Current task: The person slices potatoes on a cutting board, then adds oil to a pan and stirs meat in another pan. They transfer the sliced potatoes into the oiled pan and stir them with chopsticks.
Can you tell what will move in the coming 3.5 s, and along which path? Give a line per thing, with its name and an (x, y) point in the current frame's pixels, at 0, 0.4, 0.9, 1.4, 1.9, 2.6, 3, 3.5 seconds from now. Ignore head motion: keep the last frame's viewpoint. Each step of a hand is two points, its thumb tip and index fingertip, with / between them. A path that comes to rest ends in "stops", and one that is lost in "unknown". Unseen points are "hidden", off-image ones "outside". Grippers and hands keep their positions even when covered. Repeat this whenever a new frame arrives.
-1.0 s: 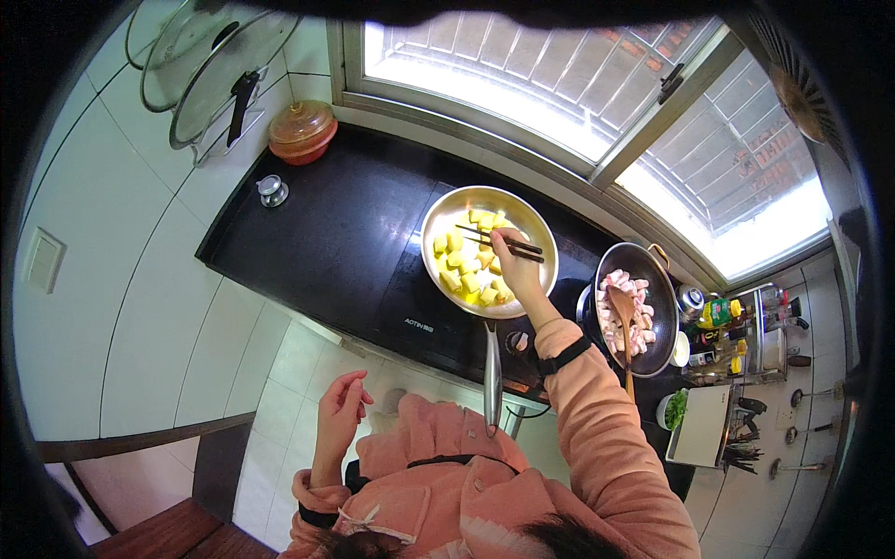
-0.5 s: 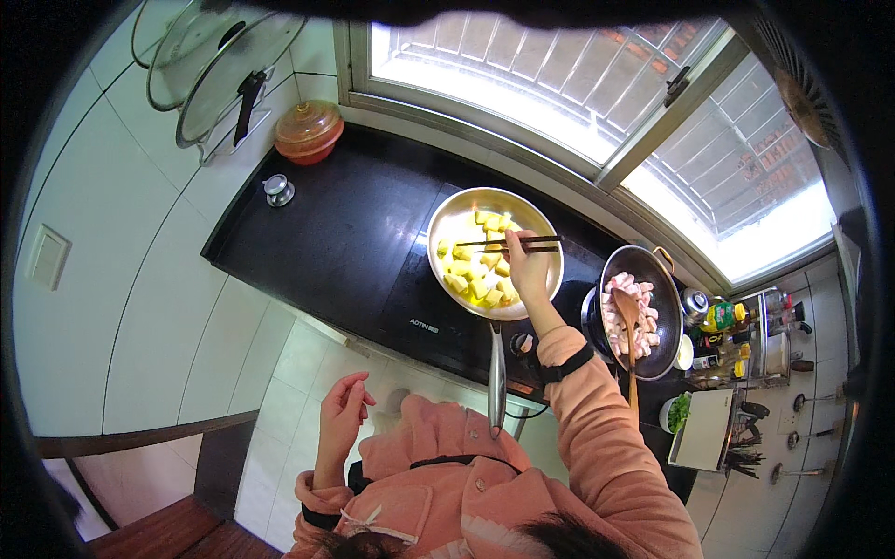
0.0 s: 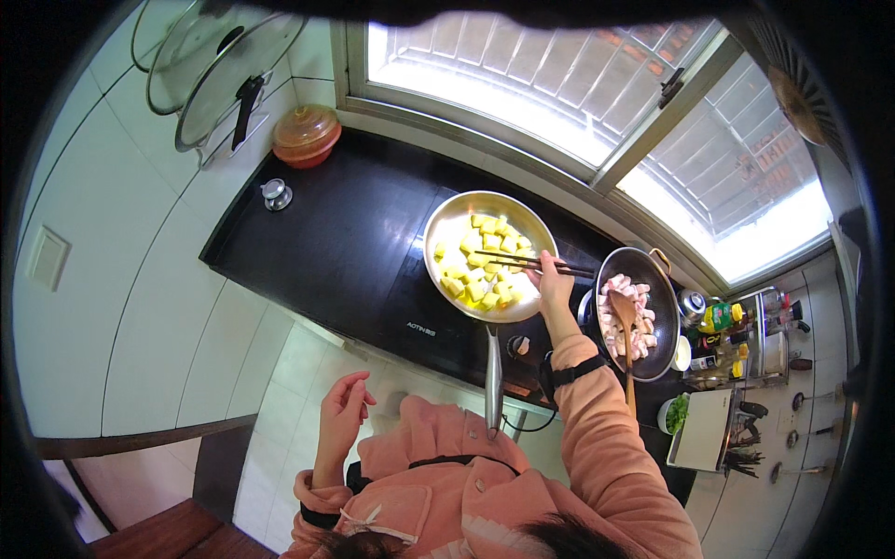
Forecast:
pair of dark chopsticks: (534, 263) (544, 247) (537, 261) (537, 247) (561, 275) (565, 267) (529, 261) (510, 287)
right hand: (542, 253)/(538, 256) (539, 237)/(537, 243) (542, 247)/(537, 250) (541, 240)/(539, 242) (561, 265)/(558, 268) (559, 258)/(557, 260) (527, 251)/(524, 256) (509, 274)/(507, 280)

